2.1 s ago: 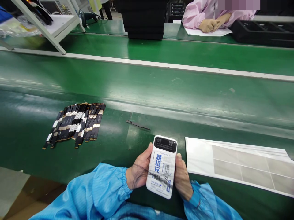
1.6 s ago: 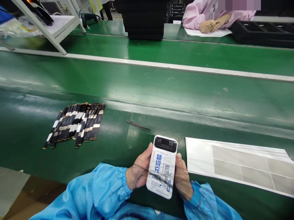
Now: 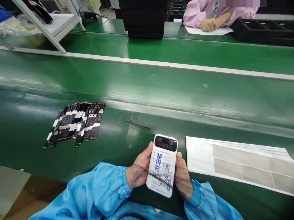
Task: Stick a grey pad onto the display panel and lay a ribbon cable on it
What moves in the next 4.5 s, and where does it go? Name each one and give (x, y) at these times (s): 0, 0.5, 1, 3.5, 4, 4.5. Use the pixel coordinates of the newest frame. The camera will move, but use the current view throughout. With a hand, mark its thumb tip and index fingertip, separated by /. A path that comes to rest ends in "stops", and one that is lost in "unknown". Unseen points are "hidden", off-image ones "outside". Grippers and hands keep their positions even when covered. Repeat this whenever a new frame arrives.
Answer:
left hand: (153, 144)/(174, 156) (153, 144)/(173, 156) (153, 144)/(173, 155) (157, 147)/(157, 154) (157, 150)/(165, 152) (169, 180)/(160, 135)

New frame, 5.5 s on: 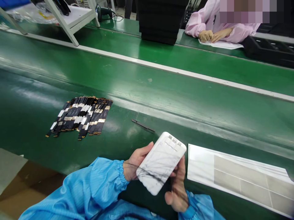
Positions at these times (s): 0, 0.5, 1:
white power bank: (161, 163) (158, 152) (159, 149)
left hand: (153, 140)/(177, 156) (149, 138)/(167, 144) (138, 127)/(161, 130)

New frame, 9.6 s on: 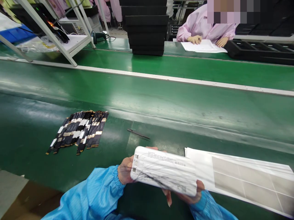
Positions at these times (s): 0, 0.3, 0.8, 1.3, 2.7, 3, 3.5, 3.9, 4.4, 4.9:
left hand: (129, 168)/(152, 149) (130, 166)/(153, 148) (131, 168)/(153, 148) (130, 167)/(153, 148) (131, 167)/(151, 148) (134, 165)/(151, 148) (130, 166)/(151, 148) (132, 166)/(151, 148) (139, 164)/(150, 148) (131, 166)/(152, 147)
right hand: (198, 184)/(165, 174) (198, 185)/(165, 178) (198, 185)/(161, 161) (200, 185)/(166, 169) (198, 185)/(162, 172) (199, 183)/(159, 160) (200, 185)/(159, 163) (199, 184)/(162, 158) (200, 183)/(167, 176) (199, 182)/(167, 168)

